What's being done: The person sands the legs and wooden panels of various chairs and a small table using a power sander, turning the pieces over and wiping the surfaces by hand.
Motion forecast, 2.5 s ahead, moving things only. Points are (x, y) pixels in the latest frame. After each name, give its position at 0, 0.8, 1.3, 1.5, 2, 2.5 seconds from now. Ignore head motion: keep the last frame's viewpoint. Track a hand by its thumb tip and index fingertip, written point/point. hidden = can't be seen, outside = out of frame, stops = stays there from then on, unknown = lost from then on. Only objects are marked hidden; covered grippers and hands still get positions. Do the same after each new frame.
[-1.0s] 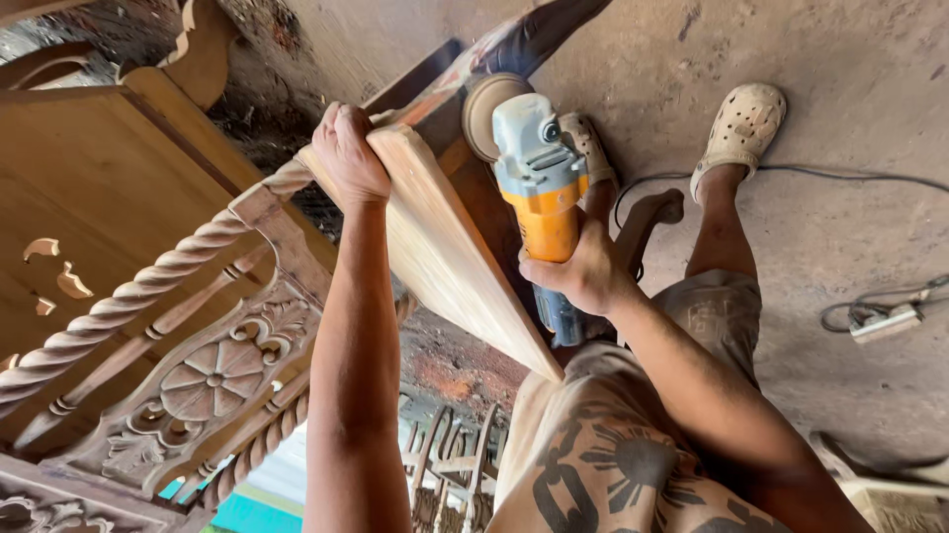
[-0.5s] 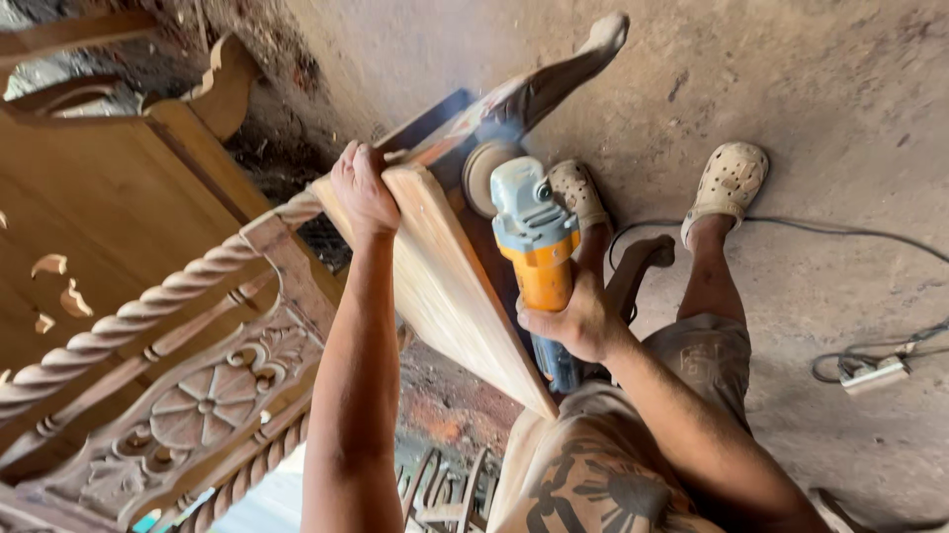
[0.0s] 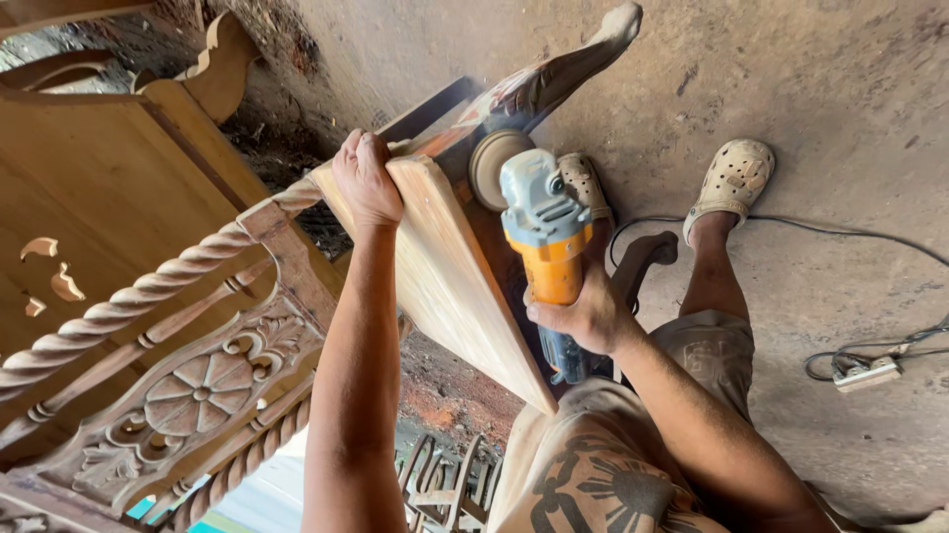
right hand: (528, 316)/(530, 291) (533, 321)/(529, 297) (537, 316)/(534, 293) (539, 306)/(540, 281) stops

